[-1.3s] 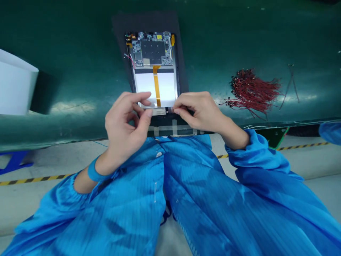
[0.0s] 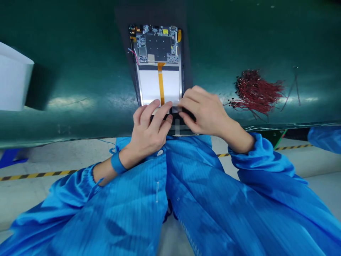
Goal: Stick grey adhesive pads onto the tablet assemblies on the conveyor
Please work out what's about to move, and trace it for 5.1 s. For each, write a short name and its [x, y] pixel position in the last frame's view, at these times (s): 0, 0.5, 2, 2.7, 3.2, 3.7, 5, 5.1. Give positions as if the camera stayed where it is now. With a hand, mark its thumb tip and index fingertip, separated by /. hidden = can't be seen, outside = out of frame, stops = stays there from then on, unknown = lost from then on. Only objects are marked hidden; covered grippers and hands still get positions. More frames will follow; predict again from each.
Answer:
open tablet assembly on black tray: [157, 71] [160, 70] outside stops
open tablet assembly on black tray: outside outside outside [152, 60] stops
thin red and black wired component: hidden hidden hidden hidden [215, 79] [219, 76] [229, 77] [222, 81]
left hand: [168, 126]/[174, 122] [161, 112]/[135, 79] [151, 57]/[149, 73] unknown
right hand: [183, 111]/[179, 109] [176, 93]/[188, 78] outside [250, 76]/[248, 74] [218, 81]/[216, 83] [225, 75]/[220, 66] [242, 76]/[226, 75] [231, 80]/[218, 82]

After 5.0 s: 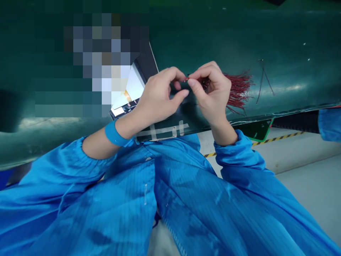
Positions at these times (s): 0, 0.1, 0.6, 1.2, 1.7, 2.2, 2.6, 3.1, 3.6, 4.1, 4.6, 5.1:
thin red and black wired component: [187, 79] [180, 84] [146, 110] [141, 106] [141, 105] [141, 103] [143, 101] hidden hidden hidden hidden hidden
left hand: [183, 93]/[183, 86] [178, 90]/[177, 90] [143, 114]/[146, 114] [130, 127]/[133, 118] [134, 123]/[142, 114] [137, 120]/[142, 113] [141, 117]/[143, 111] [72, 122]/[64, 109] unknown
right hand: [193, 78]/[186, 78] [183, 83]/[179, 85] [144, 107]/[149, 112] [144, 106]/[146, 110] [144, 106]/[144, 110] [146, 107]/[144, 108] [145, 107]/[145, 109] [123, 91]/[122, 92] outside outside outside unknown

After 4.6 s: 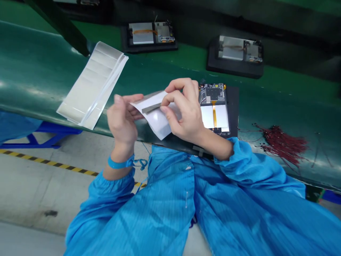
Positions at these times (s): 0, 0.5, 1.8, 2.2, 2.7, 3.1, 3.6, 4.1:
grey adhesive pad: [153, 107] [182, 111] [212, 129] stops
grey adhesive pad: hidden hidden [218, 143] [219, 140] [221, 138] [223, 137] [211, 135] [207, 136]
left hand: [115, 92]/[140, 98] [170, 106]/[164, 104] [203, 147]/[215, 138] [205, 147]/[217, 136] [204, 146]/[215, 135] [206, 148]/[218, 129] [202, 149]/[213, 130] [196, 146]/[208, 129]
right hand: [162, 103]/[161, 105] [194, 101]/[195, 109] [218, 130]/[219, 130] [218, 130]/[218, 130] [218, 130]/[217, 130] [220, 131]/[213, 127] [222, 139]/[214, 132] [232, 132]/[225, 131]

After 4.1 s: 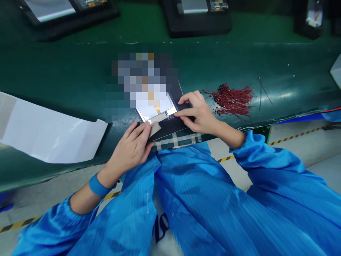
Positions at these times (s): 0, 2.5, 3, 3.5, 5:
open tablet assembly on black tray: [148, 90] outside outside stops
grey adhesive pad: [155, 129] hidden hidden [59, 50] [159, 116]
right hand: [181, 112]/[175, 113] [264, 7]/[264, 12] [252, 29]/[251, 30] [229, 48]/[226, 50] [164, 112]/[169, 117]

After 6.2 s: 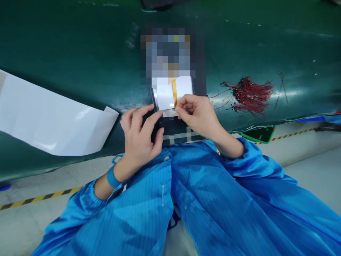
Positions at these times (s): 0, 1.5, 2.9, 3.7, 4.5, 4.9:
grey adhesive pad: [170, 113] [181, 111] stops
thin red and black wired component: hidden [229, 82] [193, 107] [186, 109] [191, 106] [186, 108]
left hand: [161, 131]/[161, 113] [165, 131]/[171, 107] [194, 104]/[188, 103] [178, 124]/[179, 117] [186, 118]/[186, 115] [179, 120]/[185, 113]
right hand: [176, 111]/[179, 114] [226, 80]/[229, 82] [198, 105]/[196, 111] [190, 112]/[187, 114] [194, 114]/[189, 112] [194, 110]/[189, 111]

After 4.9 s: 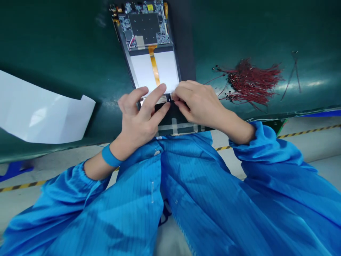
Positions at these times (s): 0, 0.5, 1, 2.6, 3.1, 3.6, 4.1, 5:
open tablet assembly on black tray: [149, 53] [149, 53] outside outside stops
open tablet assembly on black tray: outside outside outside [140, 64] [145, 68] stops
grey adhesive pad: [160, 100] [160, 100] [193, 69] outside outside hidden hidden hidden
thin red and black wired component: hidden hidden hidden hidden [185, 78] [169, 94] [150, 102] [158, 113]
left hand: [160, 111]/[168, 103] [147, 102]/[129, 70] [170, 84]/outside [143, 98]/[130, 109] [157, 100]/[147, 108] [168, 97]/[162, 101] [152, 104]/[150, 107] [140, 125]/[150, 118]
right hand: [178, 100]/[174, 102] [190, 76]/[191, 73] [238, 4]/[231, 20] [248, 66]/[242, 70] [187, 79]/[187, 82] [172, 97]/[169, 96] [153, 102]/[155, 108] [161, 115]/[163, 117]

